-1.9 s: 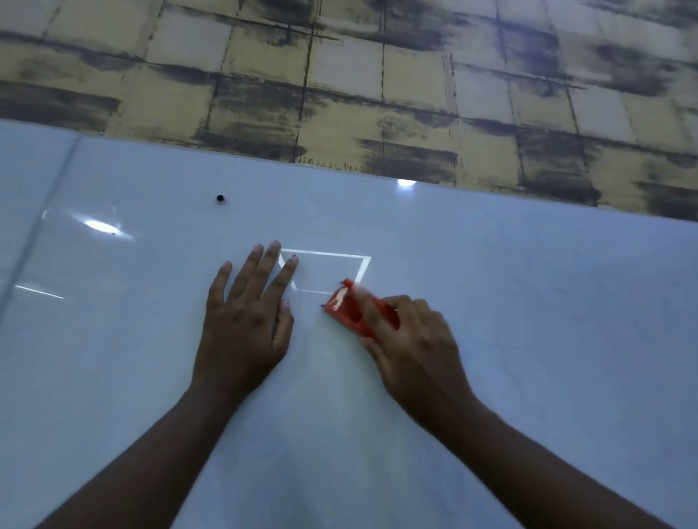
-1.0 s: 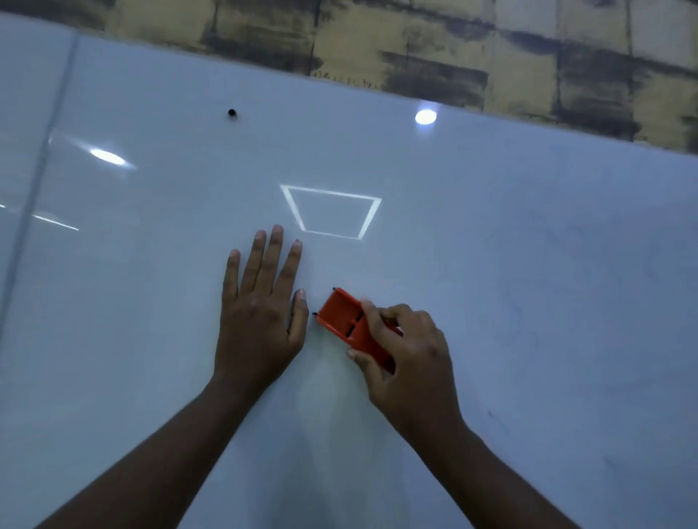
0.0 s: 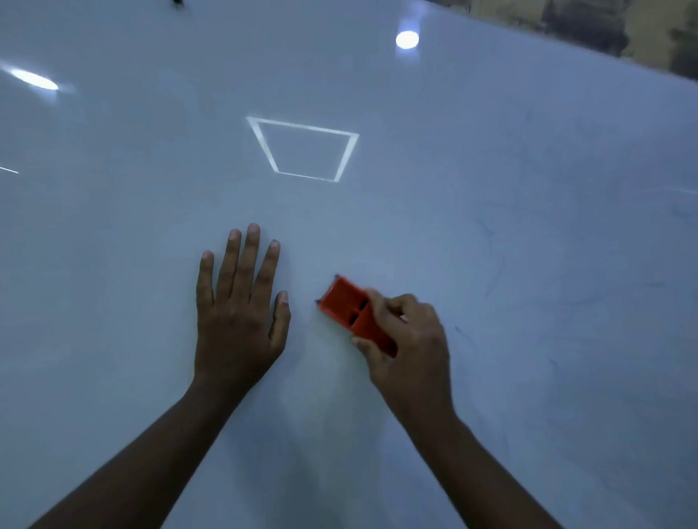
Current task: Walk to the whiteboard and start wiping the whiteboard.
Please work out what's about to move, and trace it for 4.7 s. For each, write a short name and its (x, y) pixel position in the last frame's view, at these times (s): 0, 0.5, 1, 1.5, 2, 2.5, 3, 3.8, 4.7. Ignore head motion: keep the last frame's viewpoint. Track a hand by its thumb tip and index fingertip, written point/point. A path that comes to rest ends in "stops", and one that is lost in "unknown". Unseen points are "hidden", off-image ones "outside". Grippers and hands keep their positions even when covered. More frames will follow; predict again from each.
red whiteboard eraser: (359, 314) (466, 297) (379, 366) (424, 366) (359, 426) (393, 445) (359, 489) (441, 526) outside
left hand: (275, 293)/(262, 242) (270, 334)/(259, 287) (274, 354)/(261, 309) (271, 383)/(261, 338) (270, 399)/(260, 354) (267, 429)/(260, 384) (268, 453)/(259, 408) (272, 489)/(262, 447) (275, 520)/(267, 477)
right hand: (356, 348)/(369, 295) (456, 316)/(484, 279) (367, 402)/(390, 357) (409, 388)/(441, 353) (347, 463)/(369, 418) (379, 469)/(413, 428) outside/(369, 483) outside/(459, 517) outside

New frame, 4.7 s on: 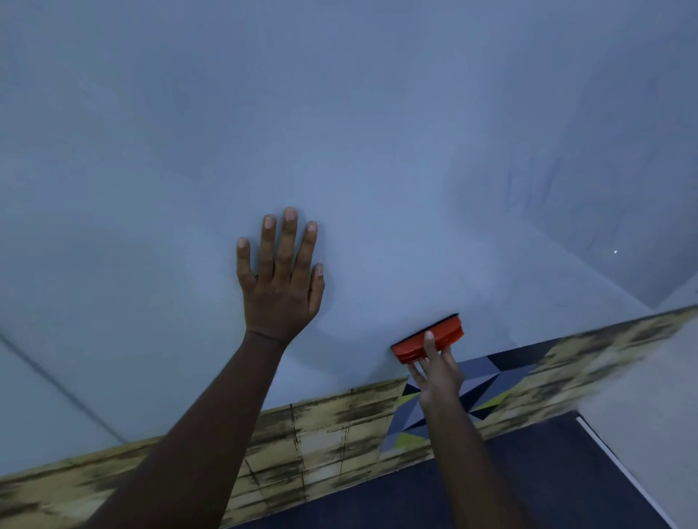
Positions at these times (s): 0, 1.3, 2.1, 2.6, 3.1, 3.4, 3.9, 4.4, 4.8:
red whiteboard eraser: (428, 338) (403, 326) (396, 358) (417, 312) (375, 352) (301, 388) (257, 362) (223, 389) (176, 423)
left hand: (311, 260)/(298, 221) (320, 280)/(311, 243) (325, 294)/(320, 261) (285, 342)/(251, 314) (218, 492)/(187, 451) (234, 474)/(212, 425) (207, 469)/(184, 420) (157, 493)/(133, 448) (147, 506)/(127, 454)
right hand: (430, 336)/(436, 337) (403, 322)/(413, 320) (399, 352)/(394, 360) (411, 324)/(435, 305) (374, 362)/(376, 333) (308, 387)/(290, 374) (256, 372)/(248, 345) (235, 395)/(212, 378) (197, 425)/(166, 415)

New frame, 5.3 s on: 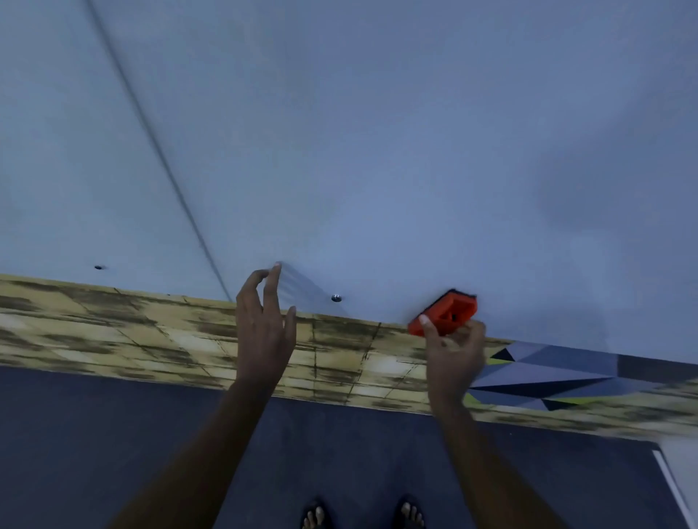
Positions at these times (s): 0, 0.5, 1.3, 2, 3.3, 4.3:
red whiteboard eraser: (445, 313) (543, 305) (595, 319) (661, 292) outside outside
left hand: (290, 307)/(276, 267) (423, 290)/(437, 251) (535, 284)/(574, 247) (588, 247)/(612, 202) (627, 180)/(680, 109) outside
right hand: (420, 317)/(444, 322) (553, 304)/(552, 302) (609, 316)/(593, 317) (641, 294)/(670, 288) outside outside

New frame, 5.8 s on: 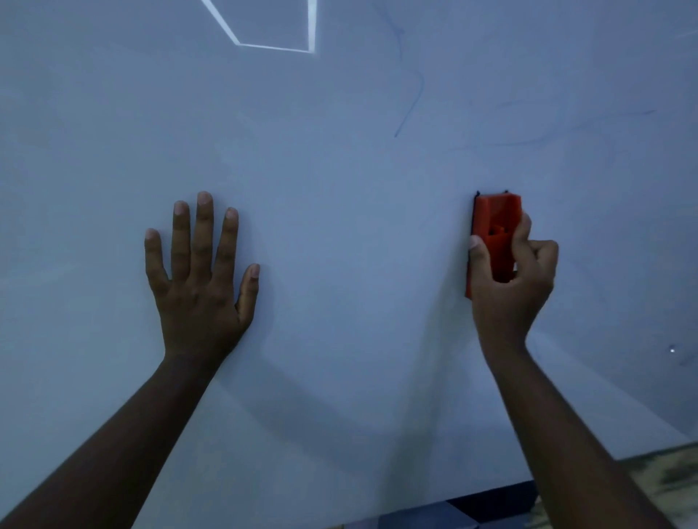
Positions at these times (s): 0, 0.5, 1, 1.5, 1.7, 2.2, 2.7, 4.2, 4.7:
red whiteboard eraser: (495, 240) (331, 309) (398, 217) (462, 134) (490, 99) (333, 124) (330, 73) outside outside
left hand: (243, 260)/(212, 211) (242, 263)/(214, 214) (239, 255)/(215, 208) (210, 80)/(173, 1) (211, 85)/(175, 3) (212, 91)/(176, 9) (215, 93)/(180, 9) outside outside
right hand: (469, 243)/(512, 220) (333, 321)/(336, 280) (378, 248)/(399, 211) (456, 142)/(496, 89) (477, 104)/(534, 60) (346, 119)/(366, 52) (327, 86)/(349, 1) outside outside

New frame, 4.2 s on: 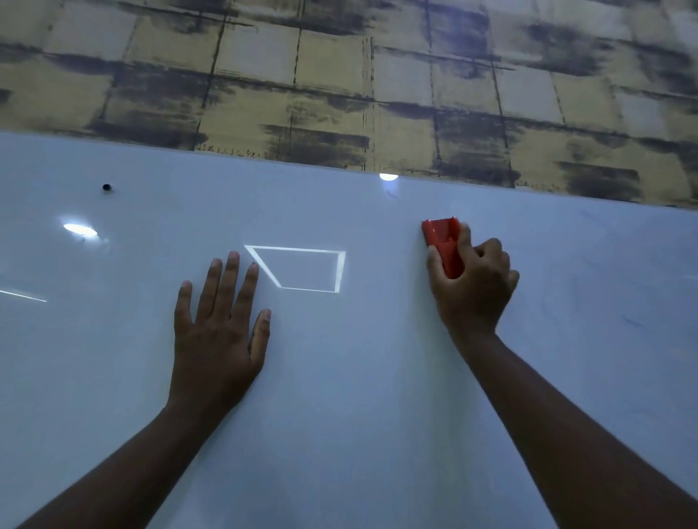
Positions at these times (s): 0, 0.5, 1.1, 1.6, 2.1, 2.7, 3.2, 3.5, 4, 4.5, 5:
red whiteboard eraser: (446, 249) (327, 255) (423, 201) (418, 189) (390, 240) (544, 245) (473, 208) (555, 209) (462, 264) (526, 298) (529, 334)
left hand: (257, 313)/(243, 265) (290, 273)/(268, 232) (310, 259)/(303, 214) (310, 260)/(303, 214) (332, 266)/(324, 219) (395, 286)/(395, 245) (395, 285)/(394, 246) (395, 288)/(394, 246) (399, 306)/(392, 263) (401, 330)/(392, 286) (408, 375)/(394, 329)
right hand: (438, 249)/(469, 227) (320, 259)/(337, 218) (415, 201)/(446, 184) (416, 195)/(436, 170) (388, 251)/(399, 217) (535, 254)/(554, 228) (478, 217)/(489, 188) (550, 214)/(569, 192) (465, 277)/(472, 240) (526, 316)/(526, 281) (545, 353)/(539, 315)

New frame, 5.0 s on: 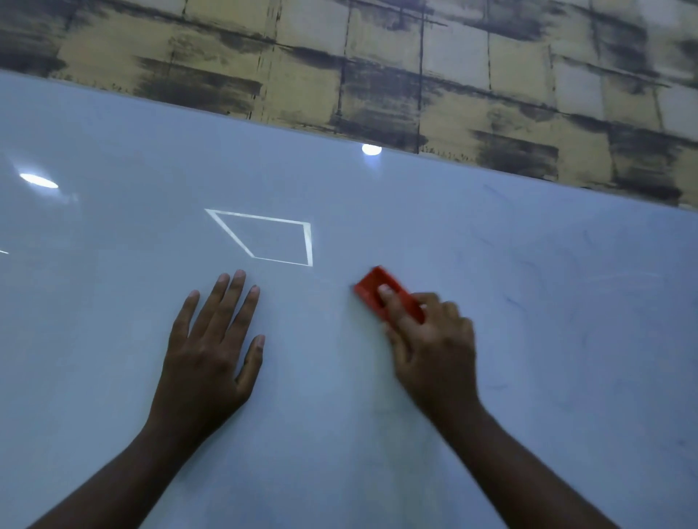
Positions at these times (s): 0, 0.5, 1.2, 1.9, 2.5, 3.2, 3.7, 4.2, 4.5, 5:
red whiteboard eraser: (392, 303) (317, 396) (451, 410) (472, 459) outside outside outside outside outside outside
left hand: (252, 335)/(245, 287) (253, 361)/(242, 307) (246, 396)/(241, 343) (241, 474)/(231, 416) (243, 525)/(228, 465) outside/(225, 508) outside outside outside outside
right hand: (404, 323)/(403, 284) (315, 421)/(314, 378) (425, 430)/(458, 392) (459, 479)/(489, 431) outside outside outside outside outside outside

